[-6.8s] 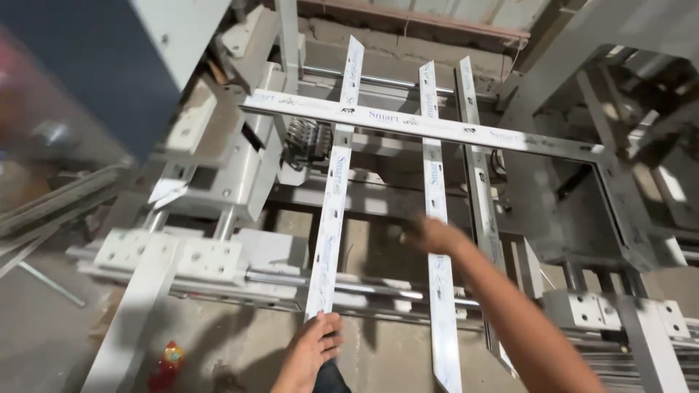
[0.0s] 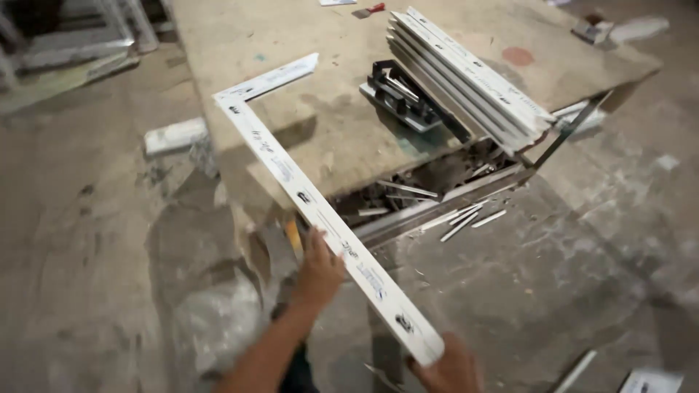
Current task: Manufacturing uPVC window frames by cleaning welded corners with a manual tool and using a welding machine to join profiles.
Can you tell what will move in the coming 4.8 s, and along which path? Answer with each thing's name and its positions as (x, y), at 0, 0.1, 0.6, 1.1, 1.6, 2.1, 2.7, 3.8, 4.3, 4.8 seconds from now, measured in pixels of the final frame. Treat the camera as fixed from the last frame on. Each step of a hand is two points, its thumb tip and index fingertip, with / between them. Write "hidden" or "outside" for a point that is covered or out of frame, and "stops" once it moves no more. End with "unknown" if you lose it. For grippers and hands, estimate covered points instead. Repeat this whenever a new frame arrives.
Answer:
white U-shaped welded uPVC frame: (322, 218) (308, 191) (242, 93) (250, 114) (251, 115) (254, 103) (253, 97) stops
manual corner cleaning tool with black lever: (406, 98) (406, 98) (406, 98) (394, 99) (403, 62) (354, 113) (333, 144) (315, 114) (335, 143) (335, 138)
left hand: (338, 251)/(321, 228) (335, 232)/(320, 211) (285, 155)/(286, 164) (293, 147)/(288, 154) (296, 151)/(294, 157) (299, 137)/(297, 144) (306, 135)/(296, 144) (321, 120)/(323, 131) (322, 118)/(324, 128) (322, 118)/(324, 126)
right hand: (396, 331)/(409, 315) (378, 301)/(394, 290) (258, 123)/(283, 126) (390, 81)/(401, 86) (405, 54)/(403, 54) (354, 89)/(359, 104) (330, 114)/(337, 132) outside unknown

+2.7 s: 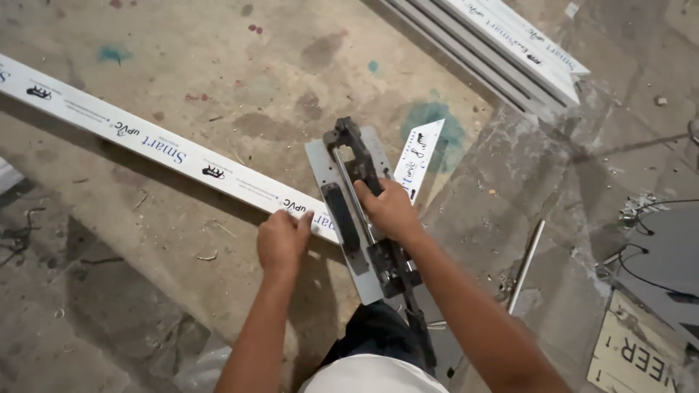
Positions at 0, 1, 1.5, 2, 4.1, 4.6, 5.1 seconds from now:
white U-shaped welded uPVC frame: (169, 152) (167, 148) (167, 148) (167, 148) (140, 121) (226, 49) (257, 62)
manual corner cleaning tool with black lever: (363, 213) (359, 219) (361, 206) (353, 194) hidden hidden hidden
left hand: (315, 211)/(302, 225) (332, 185)/(344, 203) (331, 180)/(343, 197) (328, 177)/(341, 192) (173, 126)/(129, 119) (266, 35)/(227, 18) (242, 266)/(226, 229)
right hand: (357, 184)/(367, 200) (618, 94)/(576, 74) unknown

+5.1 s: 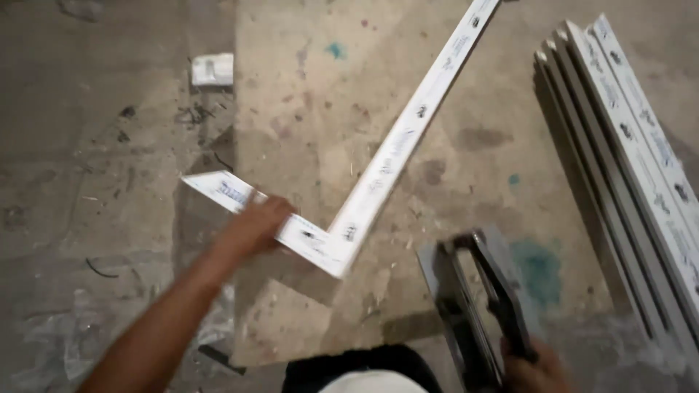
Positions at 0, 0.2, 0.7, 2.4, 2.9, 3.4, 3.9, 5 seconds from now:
white U-shaped welded uPVC frame: (421, 115) (468, 115) (456, 117) (456, 117) (456, 117) (460, 120) (449, 126) (226, 78)
manual corner cleaning tool with black lever: hidden (427, 296) (378, 254) (369, 228) (378, 243) (505, 274) (533, 288) (530, 283)
left hand: (284, 246)/(296, 211) (349, 290)/(342, 246) (359, 249)/(362, 256) (348, 234)/(368, 250) (346, 232)/(370, 250) (339, 218)/(340, 233) (460, 198)/(421, 170) (231, 102)/(266, 90)

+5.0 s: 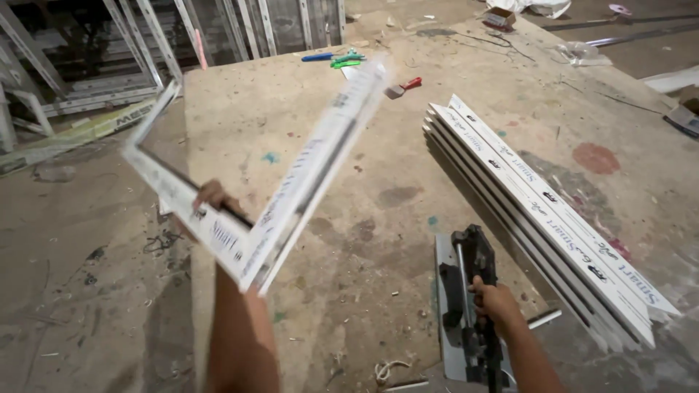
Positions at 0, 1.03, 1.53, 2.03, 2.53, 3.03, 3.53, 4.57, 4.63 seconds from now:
white U-shaped welded uPVC frame: (175, 199) (129, 233) (248, 158) (277, 187) (280, 196) (286, 197) stops
manual corner cleaning tool with black lever: (472, 306) (495, 307) (533, 365) outside (441, 302) (423, 275) (428, 273) (415, 256) (420, 260)
left hand: (175, 212)/(202, 197) (115, 251)/(170, 214) (269, 184)/(305, 165) (366, 250)/(368, 268) (390, 298)/(385, 269) (413, 251)/(414, 265) (405, 249)/(414, 263) (403, 243)/(411, 256) (404, 243)/(411, 257)
right hand: (476, 278)/(473, 293) (501, 308)/(509, 331) unknown

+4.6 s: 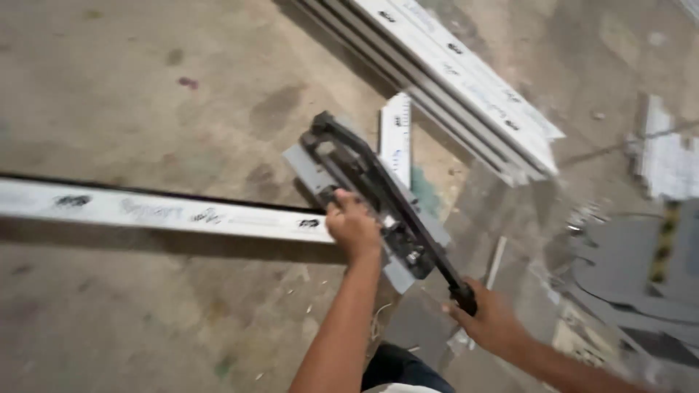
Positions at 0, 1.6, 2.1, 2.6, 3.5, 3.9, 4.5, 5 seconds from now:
white U-shaped welded uPVC frame: (109, 207) hidden (171, 263) (278, 267) (284, 225) (288, 186) (278, 143) (278, 143)
manual corner cleaning tool with black lever: (366, 199) (405, 256) hidden hidden outside outside outside outside
right hand: (447, 305)/(461, 289) (445, 268)/(420, 261) unknown

